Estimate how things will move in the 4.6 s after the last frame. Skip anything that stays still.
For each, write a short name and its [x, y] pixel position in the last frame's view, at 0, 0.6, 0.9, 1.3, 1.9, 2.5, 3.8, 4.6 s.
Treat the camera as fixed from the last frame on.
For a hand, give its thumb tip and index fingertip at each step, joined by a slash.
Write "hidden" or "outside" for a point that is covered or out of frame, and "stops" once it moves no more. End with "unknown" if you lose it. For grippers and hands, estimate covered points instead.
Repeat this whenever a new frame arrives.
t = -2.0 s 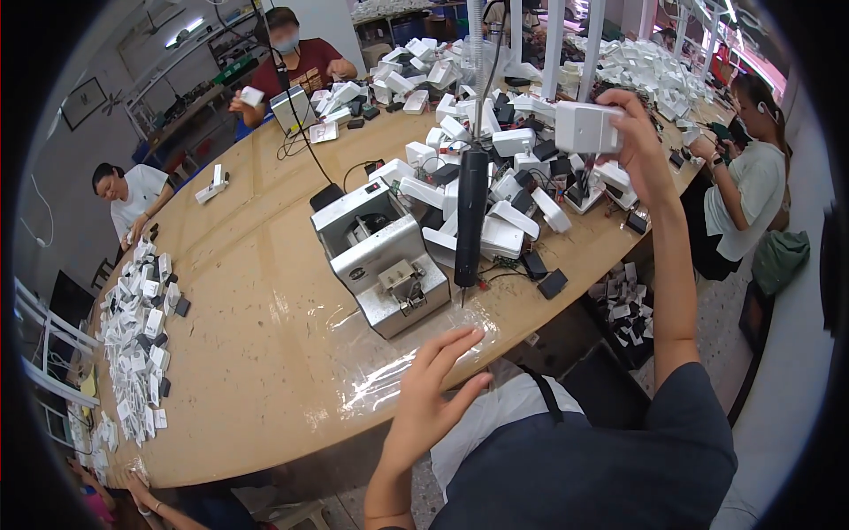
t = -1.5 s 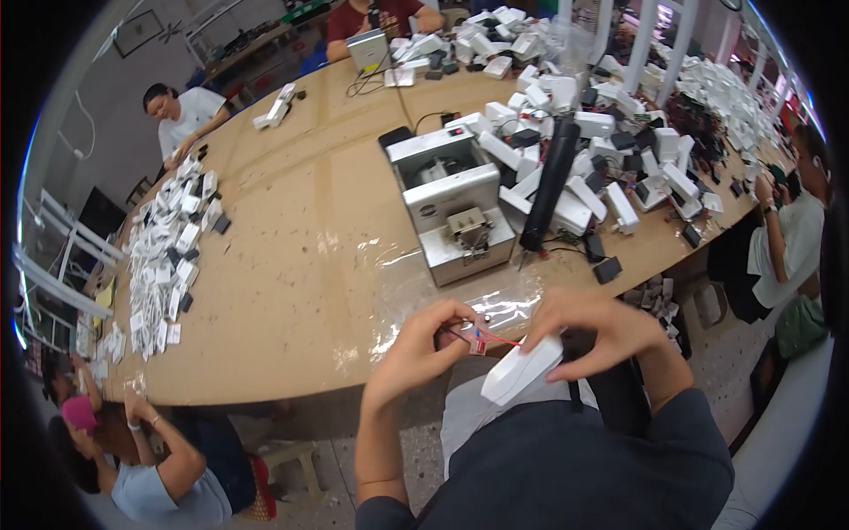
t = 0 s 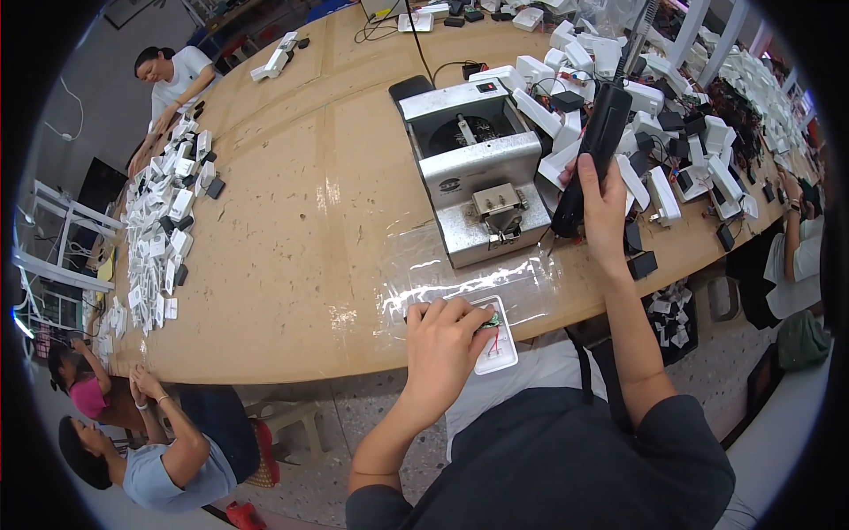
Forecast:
black electric screwdriver: [592, 159] [601, 102] [565, 110] [560, 134] [584, 230] [542, 264] [613, 187] [613, 187]
white plastic casing with wired circuit board: [663, 193] [663, 193] [663, 193] [663, 193] [663, 193] [663, 193] [662, 194] [571, 362]
left hand: [489, 330]/[487, 311] [490, 334]/[491, 315] [490, 333]/[490, 314] [492, 333]/[490, 315] [493, 330]/[490, 314] [493, 330]/[491, 315] [299, 249]/[286, 215] [485, 333]/[484, 314]
right hand: [586, 159]/[590, 141] [667, 130]/[555, 58] [594, 136]/[523, 77] [559, 217]/[491, 110] [602, 292]/[540, 172] [550, 329]/[513, 224] [666, 210]/[678, 194] [598, 406]/[592, 375]

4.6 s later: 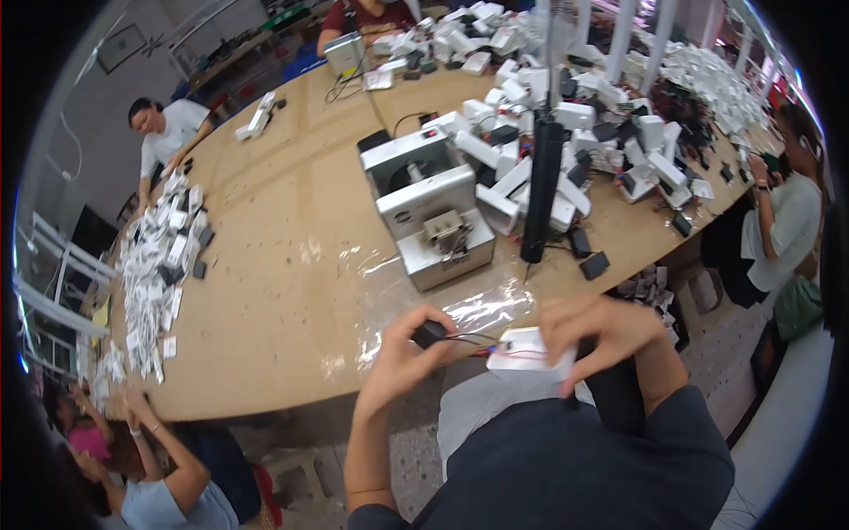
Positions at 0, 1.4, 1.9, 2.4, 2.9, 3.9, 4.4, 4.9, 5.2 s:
black electric screwdriver: [541, 189] [541, 189] [558, 158] [472, 141] [469, 153] [497, 264] [534, 233] [536, 188] [536, 188]
white plastic casing with wired circuit board: [531, 354] [459, 341] [458, 342] [459, 342] [461, 341] [459, 350] [438, 358] hidden hidden
white plastic casing with wired circuit board: [572, 195] [572, 195] [572, 195] [572, 195] [572, 195] [572, 195] [572, 195] [575, 200] [642, 163]
left hand: [454, 343]/[450, 325] [463, 346]/[457, 336] [464, 349]/[459, 336] [464, 348]/[459, 336] [463, 346]/[459, 333] [465, 345]/[457, 334] [420, 354]/[412, 343] [298, 293]/[285, 263] [526, 343]/[535, 297]
right hand: [564, 390]/[553, 363] [525, 278]/[554, 237] [591, 171]/[525, 155] [484, 165]/[441, 159] [482, 201]/[433, 186] [513, 318]/[455, 284] [548, 264]/[478, 249] [582, 204]/[582, 180] [647, 171]/[652, 148]

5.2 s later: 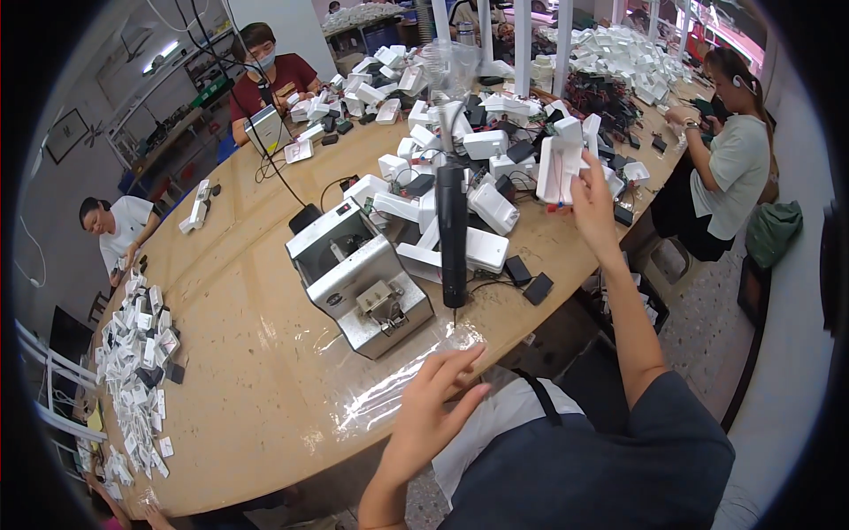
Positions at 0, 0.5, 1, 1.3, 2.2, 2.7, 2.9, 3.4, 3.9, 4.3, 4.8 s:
black electric screwdriver: [452, 235] [452, 235] [452, 235] [452, 235] [452, 235] [452, 235] [452, 235] [452, 215] [361, 225] [353, 231] [414, 310]
white plastic casing with wired circuit board: [560, 172] [470, 354] [350, 409] [385, 456] [423, 406] [426, 402] [426, 404] [431, 403] stops
left hand: [478, 388]/[474, 345] [508, 398]/[459, 324] [343, 449]/[338, 389] [384, 388]/[353, 361] [407, 401]/[403, 392] [429, 400]/[414, 391] [429, 400]/[414, 392] [435, 400]/[420, 395] [435, 400]/[420, 389] stops
right hand: [566, 179]/[566, 153] [470, 326]/[446, 321] [391, 437]/[366, 428] [429, 462]/[412, 455] [443, 432]/[416, 395] [449, 431]/[429, 371] [451, 306]/[473, 254] [470, 228]/[432, 213] [362, 262]/[344, 221] [371, 267]/[328, 251] [440, 368]/[374, 331]

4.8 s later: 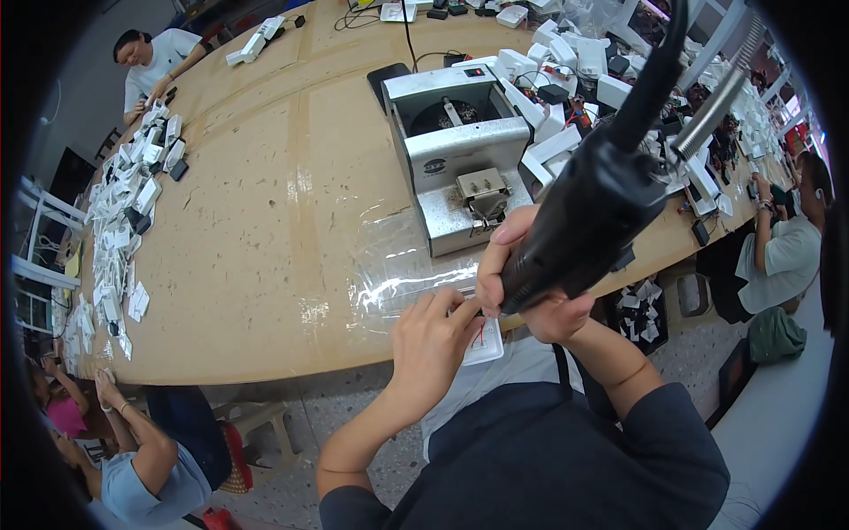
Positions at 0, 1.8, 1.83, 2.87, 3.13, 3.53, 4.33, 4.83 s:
black electric screwdriver: [578, 223] [580, 168] [580, 168] [580, 168] [580, 168] [580, 168] [606, 152] [574, 99]
white plastic casing with wired circuit board: hidden [593, 189] [598, 186] [470, 314] [477, 319] [476, 323] [487, 325] [489, 325]
left hand: [477, 323]/[476, 307] [356, 271]/[357, 234] [405, 286]/[412, 247] [438, 342]/[426, 340] [446, 315]/[436, 296] [475, 318]/[471, 298] [486, 319]/[487, 307] [487, 321]/[485, 305]
right hand: [598, 309]/[485, 225] [590, 207]/[605, 169] [592, 206]/[606, 171] [465, 296]/[463, 274] [496, 332]/[490, 307] [487, 359]/[483, 308] [611, 142]/[584, 117] [617, 139]/[519, 68]

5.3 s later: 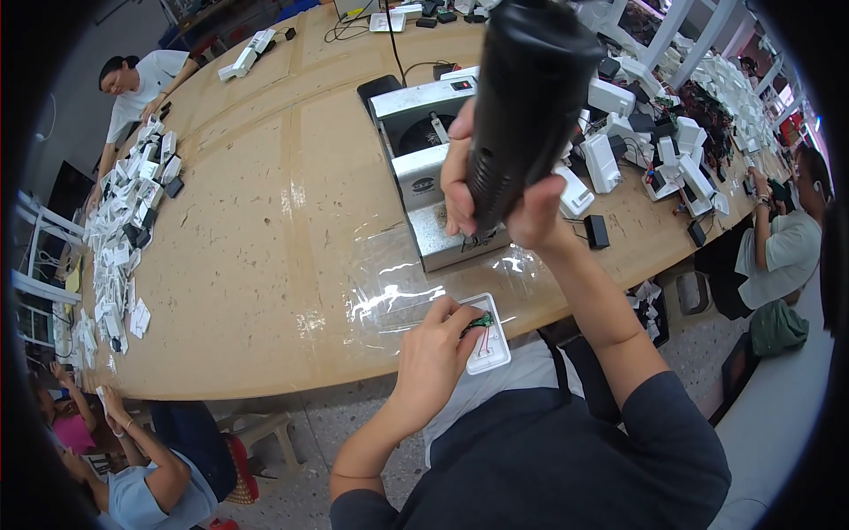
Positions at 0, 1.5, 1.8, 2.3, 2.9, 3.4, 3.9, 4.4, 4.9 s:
black electric screwdriver: [523, 117] [559, 257] [555, 282] [584, 172] stops
white plastic casing with wired circuit board: [484, 334] [485, 341] [487, 342] [182, 259] hidden hidden hidden hidden hidden
white plastic casing with wired circuit board: [601, 163] [601, 163] [601, 163] [601, 163] [691, 178] [525, 307] [471, 329] [471, 334] [474, 336]
left hand: [480, 332]/[479, 316] [478, 329]/[475, 316] [478, 329]/[474, 315] [178, 280]/[166, 258] [589, 358]/[613, 302] [503, 375]/[491, 322] [446, 340]/[450, 292] [480, 329]/[458, 310] [471, 326]/[463, 316]
right hand: [578, 190]/[447, 122] [578, 333]/[498, 241] [542, 352]/[489, 261] [564, 200]/[574, 166] [700, 184]/[698, 167] [530, 325]/[531, 298] [483, 371]/[473, 336] [487, 369]/[491, 310] [488, 374]/[493, 313]

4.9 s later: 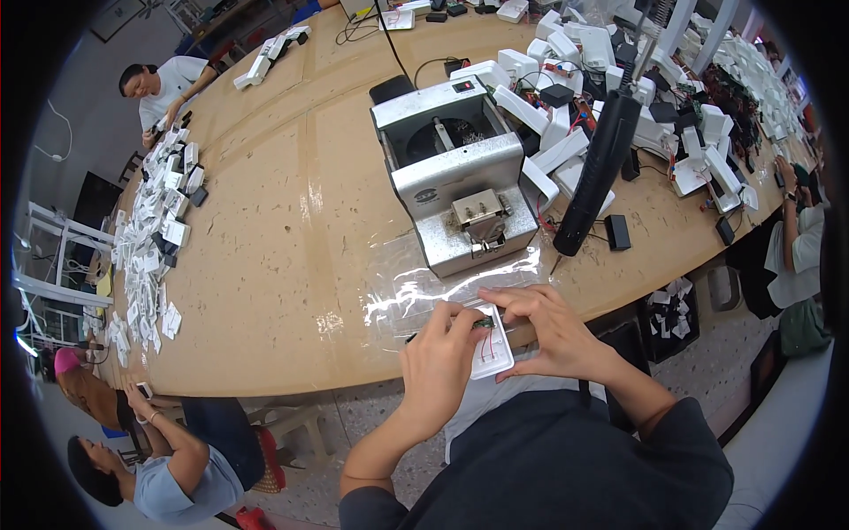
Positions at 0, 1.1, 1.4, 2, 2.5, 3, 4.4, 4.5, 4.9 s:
black electric screwdriver: [597, 172] [567, 108] [531, 119] [517, 128] [573, 247] [567, 266] [649, 220] stops
white plastic casing with wired circuit board: [488, 341] [494, 343] [494, 342] [497, 342] [500, 347] [500, 350] [194, 244] stops
white plastic casing with wired circuit board: [601, 197] [601, 197] [601, 197] [601, 197] hidden hidden [604, 192] [611, 189] [704, 188]
left hand: [485, 331]/[477, 321] [503, 336]/[495, 324] [503, 333]/[495, 325] [504, 330]/[494, 321] [505, 330]/[494, 318] [506, 333]/[491, 322] [393, 330]/[387, 294] [455, 348]/[458, 311] [660, 304]/[654, 231]
right hand: [502, 378]/[506, 319] [623, 138]/[501, 111] [562, 181]/[477, 135] [557, 176]/[459, 152] [599, 317]/[506, 261] [588, 335]/[505, 269] [600, 199]/[618, 165] [608, 200]/[624, 168] [732, 185]/[718, 181]

